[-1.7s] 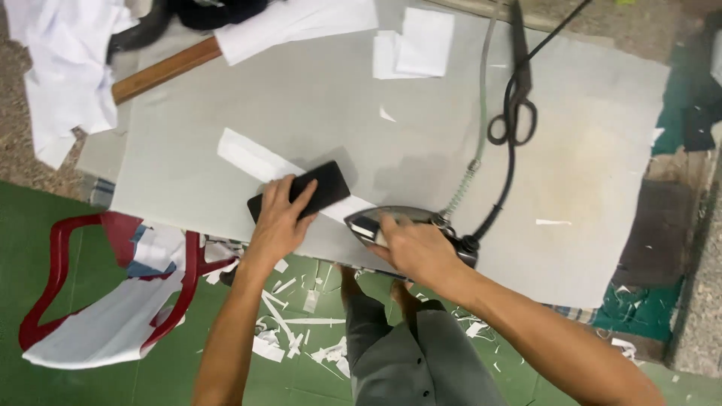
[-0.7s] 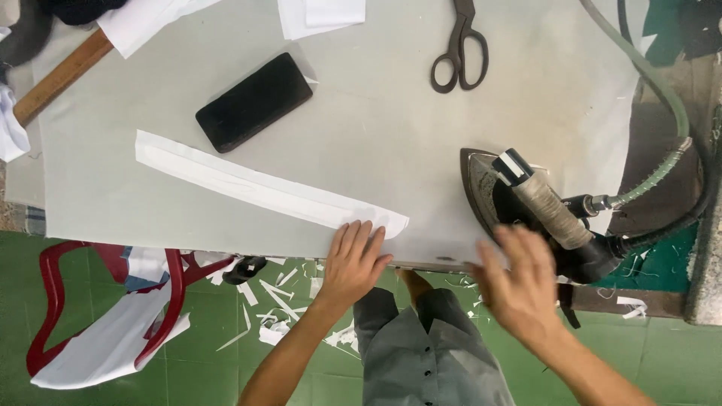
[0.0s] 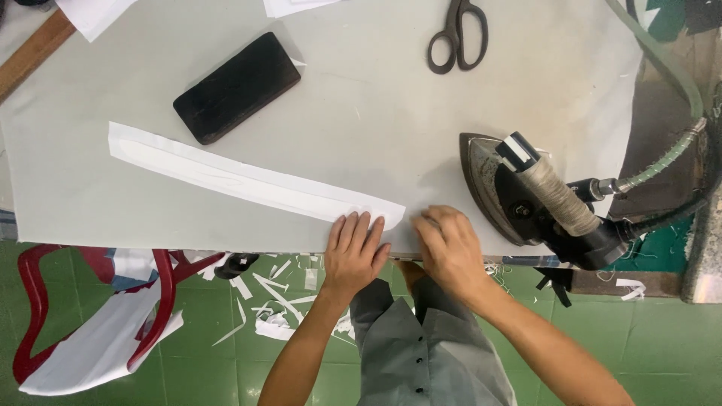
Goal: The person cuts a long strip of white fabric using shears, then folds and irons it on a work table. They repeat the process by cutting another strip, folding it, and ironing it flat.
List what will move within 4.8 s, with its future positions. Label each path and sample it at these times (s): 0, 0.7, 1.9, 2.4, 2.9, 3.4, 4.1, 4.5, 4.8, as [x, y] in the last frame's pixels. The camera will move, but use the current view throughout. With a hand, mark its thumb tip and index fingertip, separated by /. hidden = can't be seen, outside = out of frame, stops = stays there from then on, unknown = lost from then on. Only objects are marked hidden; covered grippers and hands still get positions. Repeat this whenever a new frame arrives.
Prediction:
steam iron: [539, 197] [539, 197] [511, 212] [463, 228] [472, 228] [457, 213] stops
black rectangular block: [237, 88] [237, 88] [237, 88] [237, 88] [237, 88] [237, 88] [237, 88] [238, 86] [176, 29]
long white fabric strip: [255, 184] [252, 184] [253, 183] [247, 186] [249, 184] [246, 182] [232, 186] stops
left hand: [392, 244]/[383, 218] [373, 222]/[386, 202] [387, 237]/[387, 224] [390, 240]/[390, 221] [376, 230]/[379, 214] [371, 230]/[372, 211] [333, 235]/[328, 225] [282, 131]/[252, 98] [244, 70]/[222, 39]
right hand: [417, 228]/[415, 221] [389, 239]/[386, 220] [487, 216]/[497, 165] [429, 234]/[449, 204] [449, 252]/[453, 221] [424, 226]/[440, 199] [417, 235]/[429, 210] [414, 236]/[433, 211] [413, 235]/[442, 217]

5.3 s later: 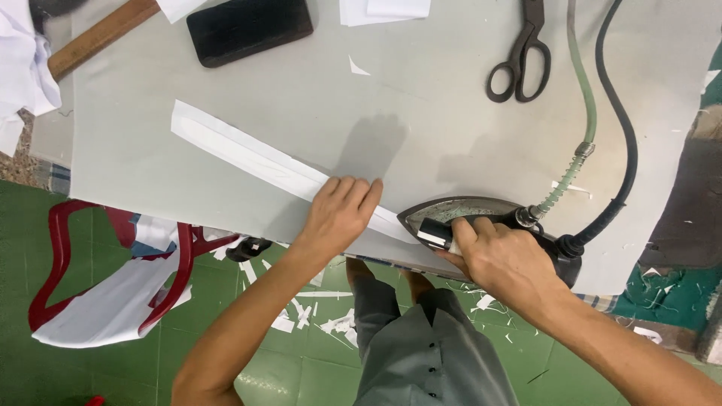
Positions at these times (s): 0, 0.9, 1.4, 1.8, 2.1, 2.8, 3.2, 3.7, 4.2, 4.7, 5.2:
steam iron: [485, 232] [452, 213] [453, 217] [453, 219] [452, 219] [452, 218] [449, 218] [424, 198] [417, 199] stops
black rectangular block: [249, 27] [249, 27] [249, 27] [249, 27] [249, 27] [249, 27] [249, 27] [249, 27] [249, 27] [249, 27] [239, 12]
long white fabric strip: [296, 178] [291, 178] [290, 177] [290, 177] [290, 177] [287, 177] [292, 177] [287, 175] [287, 174] [292, 179] [280, 175]
left hand: [379, 190]/[380, 181] [384, 244]/[379, 217] [292, 200]/[280, 191] [252, 183]/[227, 174] [252, 184]/[229, 175] [335, 206]/[335, 190] [347, 204]/[350, 184] [348, 222]/[346, 197] [349, 224]/[343, 200] [325, 211]/[317, 190] [288, 67]/[255, 26]
right hand: [447, 254]/[462, 227] [414, 236]/[433, 209] [416, 240]/[435, 214] [416, 238]/[434, 213] [414, 239]/[434, 214] [415, 243]/[426, 210] [419, 241]/[416, 205] [386, 213]/[406, 182] [383, 216]/[404, 191] [373, 217]/[393, 194] [377, 218]/[394, 193]

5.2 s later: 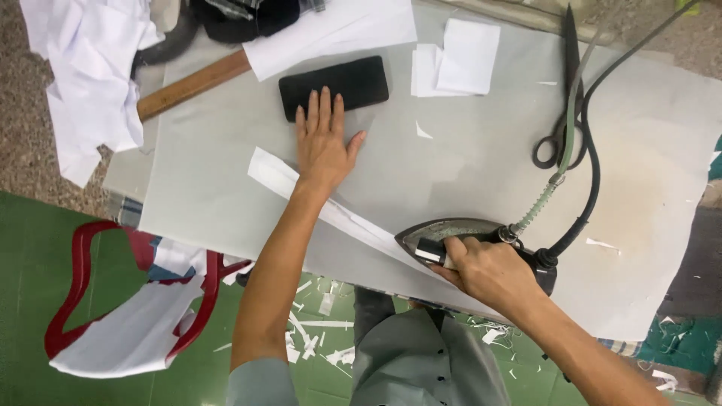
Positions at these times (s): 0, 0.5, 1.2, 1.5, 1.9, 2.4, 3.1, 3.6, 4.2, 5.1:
steam iron: [474, 254] [475, 250] [470, 249] [449, 239] [448, 239] [427, 226] [415, 218] [401, 216] [385, 207] [362, 196]
black rectangular block: [334, 88] [346, 63] stops
left hand: [364, 130]/[338, 95] [361, 147]/[352, 120] [386, 257]/[382, 237] [385, 259]/[381, 237] [369, 234]/[368, 215] [367, 246]/[363, 228] [349, 233]/[345, 214] [335, 215]/[333, 197] [332, 222]/[326, 207] [301, 192]/[295, 179]
right hand: [440, 268]/[455, 246] [437, 276]/[451, 245] [440, 263]/[451, 236] [423, 250]/[436, 231] [425, 253]/[433, 234] [404, 236]/[414, 219] [391, 226]/[403, 208] [380, 227]/[389, 209] [362, 217]/[374, 199] [329, 211]/[354, 195]

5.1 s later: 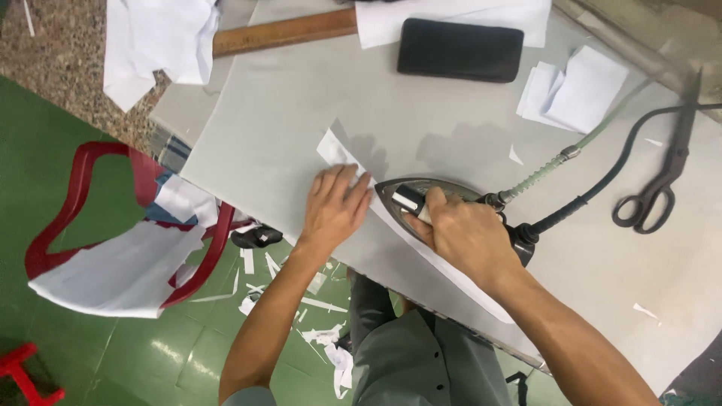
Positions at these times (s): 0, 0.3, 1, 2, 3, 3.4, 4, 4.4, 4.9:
steam iron: [451, 217] [456, 217] [451, 221] [454, 218] [447, 200] [441, 200] [438, 194] [427, 188] [427, 186]
black rectangular block: [460, 50] [460, 50] [419, 22] outside hidden hidden hidden hidden hidden
long white fabric strip: [404, 233] [397, 226] [397, 226] [415, 243] [411, 237] [411, 237] [410, 235] stops
left hand: [374, 189]/[372, 174] [416, 100]/[428, 69] [397, 70]/[409, 19] [357, 204]/[347, 176] [369, 208]/[368, 183] [366, 205]/[365, 187] [360, 194]/[360, 172] [357, 195]/[357, 175] [352, 182]/[350, 160]
right hand: [413, 223]/[439, 211] [412, 222]/[437, 211] [413, 225]/[434, 211] [424, 231]/[432, 201] [416, 204]/[434, 183] [415, 205]/[430, 192] [411, 198]/[427, 180] [403, 190]/[418, 175] [402, 190]/[417, 176]

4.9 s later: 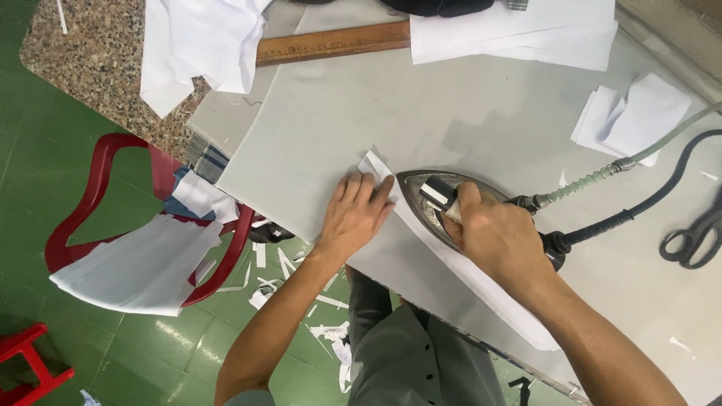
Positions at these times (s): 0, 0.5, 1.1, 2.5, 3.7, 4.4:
steam iron: [478, 214] [471, 207] [468, 203] [440, 169] [428, 172] [424, 173]
left hand: [393, 201]/[392, 178] [392, 204]/[388, 183] [389, 197]/[384, 167] [381, 208]/[373, 175] outside outside
right hand: [451, 217]/[466, 203] [443, 209]/[459, 195] [442, 204]/[458, 189] [402, 175]/[429, 155] [382, 178]/[404, 156] [377, 177]/[402, 159]

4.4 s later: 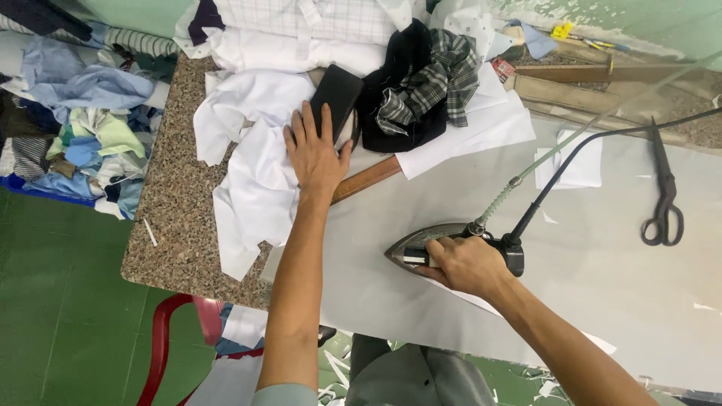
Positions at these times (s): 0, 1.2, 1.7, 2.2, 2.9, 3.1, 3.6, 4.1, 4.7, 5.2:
steam iron: [453, 254] [459, 254] [456, 254] [452, 251] [487, 261] [544, 281] [625, 320] [601, 305] [598, 305] [580, 299]
black rectangular block: [332, 104] [351, 243] [347, 273] [315, 307] [394, 249] [435, 252] [460, 279] [429, 260] stops
long white fabric strip: [483, 304] [483, 304] [483, 304] [483, 304] [483, 304] [483, 304] [483, 304] [483, 304] [510, 309] [537, 315]
left hand: [351, 139]/[325, 105] [361, 262]/[339, 238] [359, 283]/[338, 271] [321, 307]/[297, 297] [391, 271]/[379, 242] [436, 270]/[444, 242] [447, 299]/[469, 270] [506, 329]/[500, 309] [531, 337]/[517, 309] [483, 307]/[476, 284]
right hand: [422, 269]/[433, 249] [434, 271]/[428, 248] [423, 271]/[440, 250] [418, 268]/[434, 248] [453, 280]/[461, 259] [508, 299]/[517, 274] [589, 336]/[597, 311] [563, 322]/[571, 295] [561, 320]/[569, 295] [543, 314]/[553, 295]

